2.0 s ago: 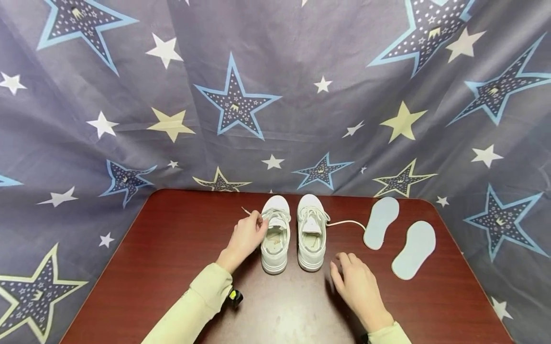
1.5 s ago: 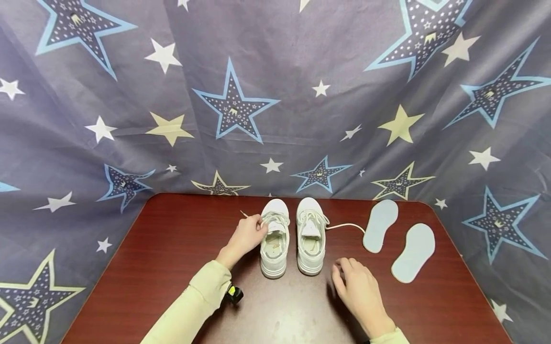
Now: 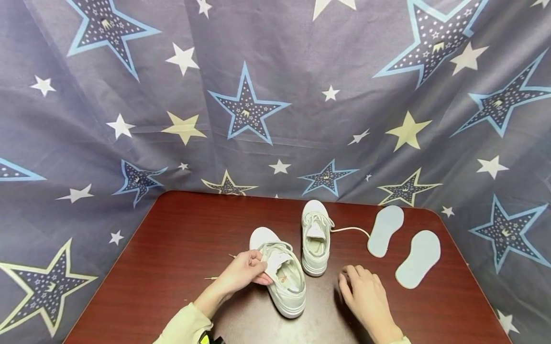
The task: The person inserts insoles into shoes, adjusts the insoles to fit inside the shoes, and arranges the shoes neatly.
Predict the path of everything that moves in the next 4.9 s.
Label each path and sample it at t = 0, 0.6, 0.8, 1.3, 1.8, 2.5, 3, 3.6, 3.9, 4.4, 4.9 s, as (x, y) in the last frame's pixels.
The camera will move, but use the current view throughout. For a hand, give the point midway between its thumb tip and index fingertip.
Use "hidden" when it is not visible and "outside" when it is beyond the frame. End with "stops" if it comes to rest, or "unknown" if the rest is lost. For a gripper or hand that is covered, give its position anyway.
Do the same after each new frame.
white sneaker: (279, 271) (285, 283) (289, 285) (292, 288) (292, 288) (293, 289) (294, 291) (297, 303) stops
left hand: (261, 264) (266, 282) (272, 286) (276, 294) (280, 290) (295, 276) (288, 270) (291, 278) (295, 283) (297, 293) (298, 292)
right hand: (335, 273) (337, 275) (339, 276) (342, 277) (343, 273) (364, 243) (371, 232) (378, 221) (378, 215) (380, 219) (381, 222)

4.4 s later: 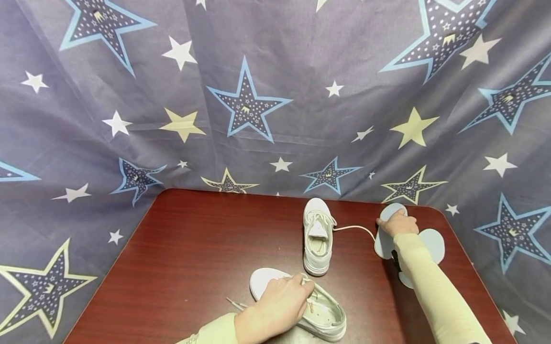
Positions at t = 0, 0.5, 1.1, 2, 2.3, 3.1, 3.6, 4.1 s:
light blue insole: (389, 229) (394, 235) (385, 235) (373, 248) (370, 254) (366, 281) (367, 301) (368, 317)
right hand: (383, 217) (384, 221) (371, 224) (357, 237) (353, 245) (349, 276) (350, 302) (351, 319)

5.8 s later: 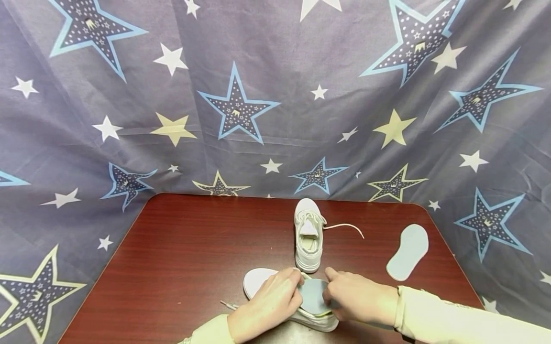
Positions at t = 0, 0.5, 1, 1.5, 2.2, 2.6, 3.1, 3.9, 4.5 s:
light blue insole: (328, 302) (319, 299) (314, 297) (309, 297) (312, 301) (312, 300) (309, 298) (307, 298) (304, 298)
right hand: (327, 311) (319, 307) (316, 306) (312, 305) (321, 306) (323, 308) (316, 308) (312, 308) (307, 308)

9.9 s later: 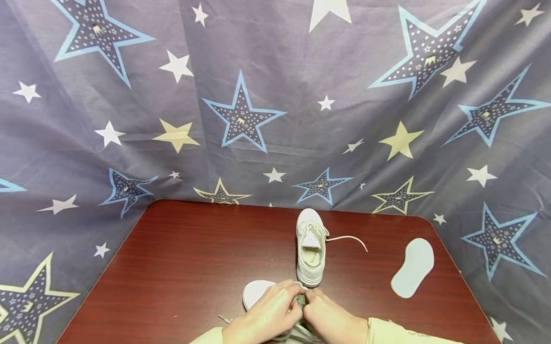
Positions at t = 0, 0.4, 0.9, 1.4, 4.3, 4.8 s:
right hand: (298, 313) (301, 320) (313, 319) (313, 322) unknown

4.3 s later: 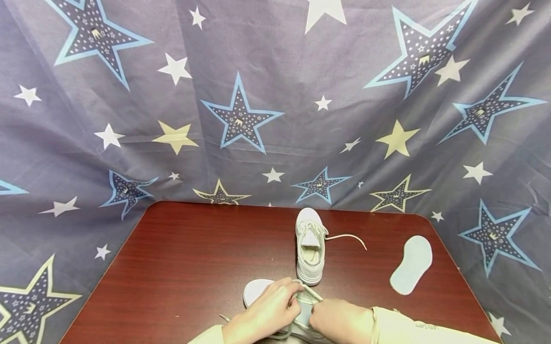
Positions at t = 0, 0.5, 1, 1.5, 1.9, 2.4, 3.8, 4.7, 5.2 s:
white sneaker: (292, 311) (291, 311) (292, 312) (292, 312) (293, 312) (293, 312) (292, 305) (275, 264) (277, 247)
light blue insole: hidden hidden hidden (303, 313) (305, 315) (311, 318) (306, 320) (279, 275) (277, 254)
left hand: (292, 295) (292, 295) (290, 296) (287, 300) (281, 306) (279, 315) (272, 319) (255, 266) (256, 242)

